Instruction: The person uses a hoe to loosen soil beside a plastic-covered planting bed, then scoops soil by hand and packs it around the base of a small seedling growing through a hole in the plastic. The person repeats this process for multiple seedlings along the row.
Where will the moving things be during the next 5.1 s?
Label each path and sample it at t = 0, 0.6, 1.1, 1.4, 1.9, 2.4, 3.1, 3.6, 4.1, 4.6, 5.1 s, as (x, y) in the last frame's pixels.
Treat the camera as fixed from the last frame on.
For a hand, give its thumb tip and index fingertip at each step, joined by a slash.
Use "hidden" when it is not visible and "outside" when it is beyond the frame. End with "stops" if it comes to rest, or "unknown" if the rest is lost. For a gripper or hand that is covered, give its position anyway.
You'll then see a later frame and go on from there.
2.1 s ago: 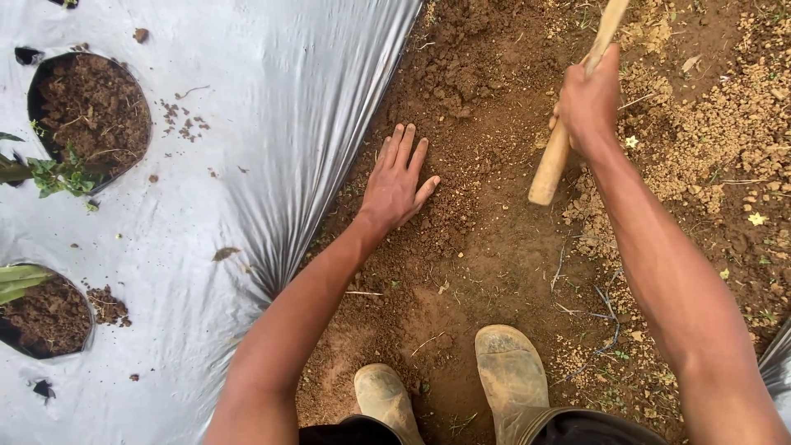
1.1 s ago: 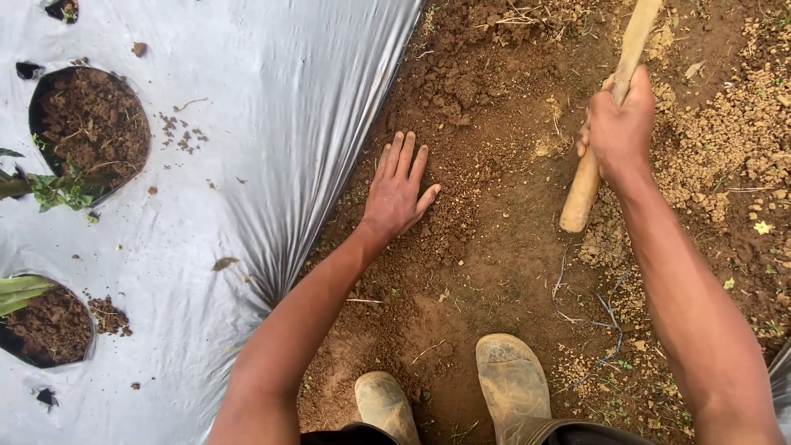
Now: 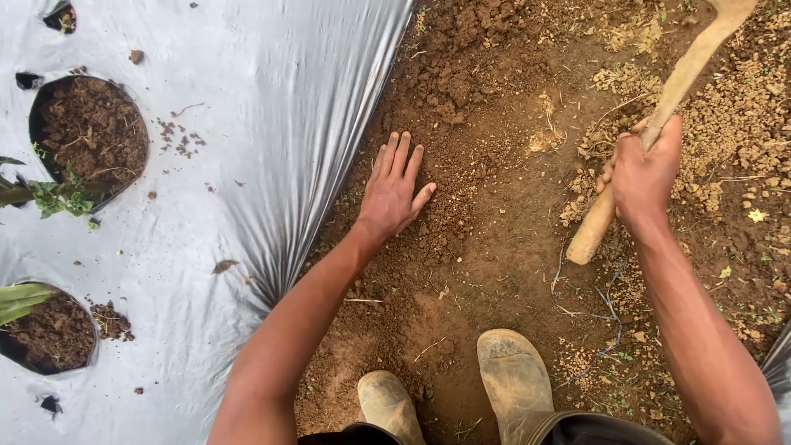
wooden-handled hoe with curved blade: (681, 79) (560, 58) (607, 32) (575, 87) (549, 124) (573, 109) (565, 143) (581, 115) (568, 130) (575, 116) (568, 146)
right hand: (625, 137)/(636, 126) (541, 108)/(542, 98) (571, 82)/(572, 65) (558, 138)/(556, 128) (536, 176)/(532, 171) (545, 158)/(546, 148) (548, 196)/(548, 185) (556, 166)/(557, 155) (543, 182)/(544, 173) (546, 170)/(546, 161) (549, 197)/(548, 188)

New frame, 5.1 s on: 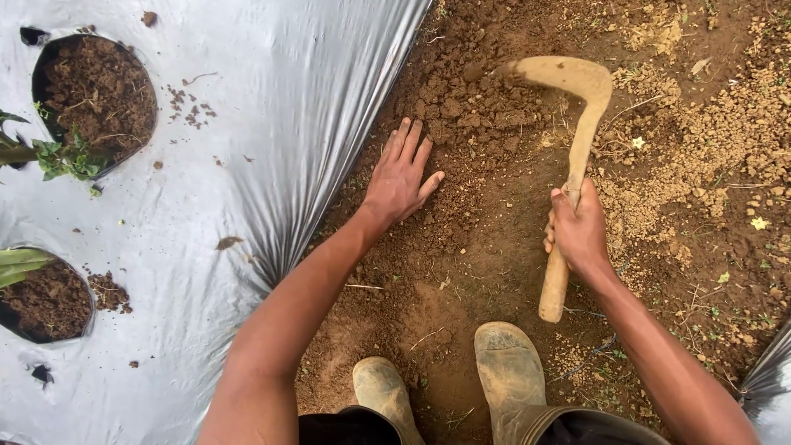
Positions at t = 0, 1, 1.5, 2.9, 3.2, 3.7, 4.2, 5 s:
wooden-handled hoe with curved blade: (582, 142) (572, 157) (553, 130) outside stops
handful of brown soil: hidden (472, 119) (472, 119) (472, 119) (458, 108) (466, 114) (493, 134) outside
left hand: (445, 175)/(427, 147) (435, 172)/(425, 148) (433, 167)/(425, 150) (475, 139)/(442, 105) (463, 110)/(445, 82) (455, 101)/(459, 78) (470, 125)/(477, 107) (112, 46)/outside
right hand: (559, 193)/(558, 184) (549, 208)/(549, 196) (537, 189)/(535, 180) (499, 103)/(519, 64) (478, 82)/(477, 52) (483, 87)/(472, 69) (513, 117)/(494, 98) outside

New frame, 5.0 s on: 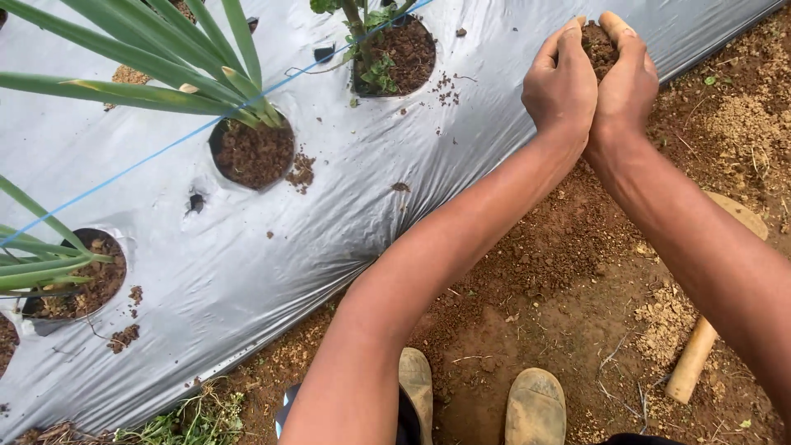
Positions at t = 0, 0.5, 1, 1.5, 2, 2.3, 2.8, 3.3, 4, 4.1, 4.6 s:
handful of brown soil: (597, 49) (444, 36) (427, 43) (409, 51) (400, 53) (388, 49) (390, 47) stops
left hand: (568, 35)/(581, 25) (413, 23)/(427, 5) (455, 20)/outside (430, 104)/(422, 98) (398, 107)/(388, 94) stops
right hand: (616, 38)/(603, 18) (451, 11)/(423, 22) outside (462, 87)/(468, 55) (425, 57)/(419, 44) (407, 45)/(422, 56) (410, 65)/(411, 64) (408, 99)/(395, 68) (416, 80)/(406, 38) (414, 94)/(405, 61) (411, 86)/(395, 63)

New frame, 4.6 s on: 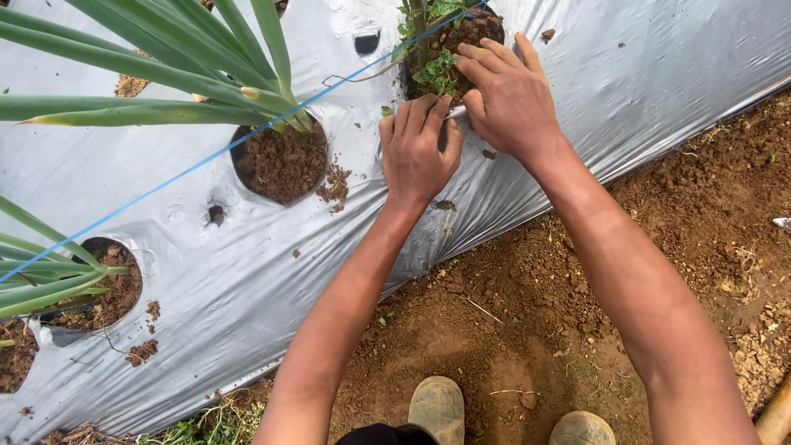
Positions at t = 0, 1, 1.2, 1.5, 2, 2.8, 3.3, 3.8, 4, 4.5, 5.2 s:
left hand: (450, 120)/(448, 100) (452, 120)/(444, 96) (453, 122)/(447, 95) (459, 120)/(448, 93) (463, 122)/(454, 91) (452, 123)/(447, 101) (453, 124)/(446, 98) (455, 125)/(448, 98) (460, 129)/(458, 99) (473, 131)/(464, 95) (533, 218)/(551, 175)
right hand: (473, 88)/(455, 58) (487, 114)/(480, 72) (482, 129)/(474, 83) (478, 140)/(464, 92) (486, 65)/(475, 35) (489, 83)/(473, 32) (482, 109)/(461, 76) (467, 107)/(455, 59) (474, 109)/(460, 67) (752, 124)/(723, 122) outside

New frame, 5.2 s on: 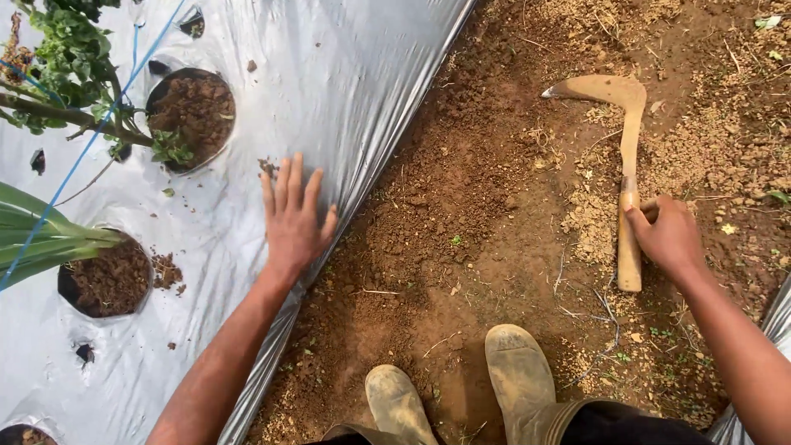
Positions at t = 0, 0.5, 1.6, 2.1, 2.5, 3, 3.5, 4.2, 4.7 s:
wooden-handled hoe with curved blade: (629, 151) (633, 134) (629, 114) (626, 104) (612, 101) (607, 99) (617, 122) (702, 109) (635, 118)
left hand: (335, 207)/(319, 170) (462, 208)/(454, 177) (468, 190)/(456, 175) stops
right hand: (625, 213)/(638, 215) (619, 171)/(620, 169) (606, 150)/(610, 141) (602, 140)/(607, 131) (594, 137)/(601, 126) (593, 139)/(602, 127) (602, 165)/(610, 153) (650, 139)/(673, 125) (606, 158)/(612, 149)

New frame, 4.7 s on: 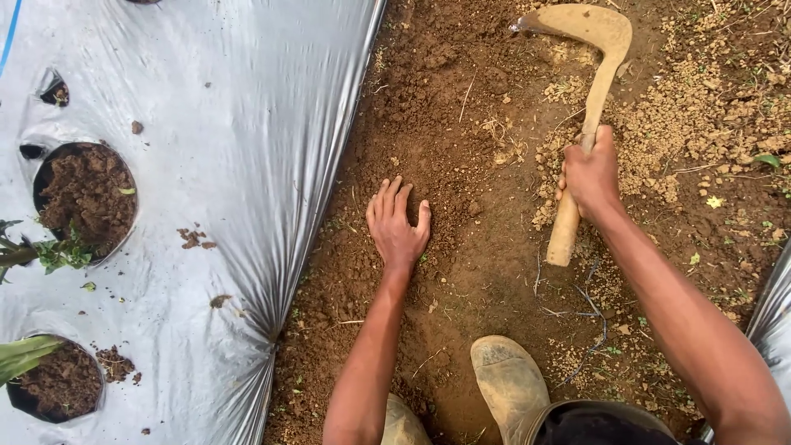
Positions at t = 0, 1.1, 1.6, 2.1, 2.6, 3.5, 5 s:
wooden-handled hoe with curved blade: (598, 95) (560, 101) (593, 83) (560, 49) (545, 33) (534, 58) (587, 103)
right hand: (568, 152)/(574, 140) (540, 156)/(549, 141) (563, 136)/(567, 126) (541, 102)/(550, 88) (527, 77)/(534, 68) (533, 109)/(534, 96) (564, 153)/(575, 146)

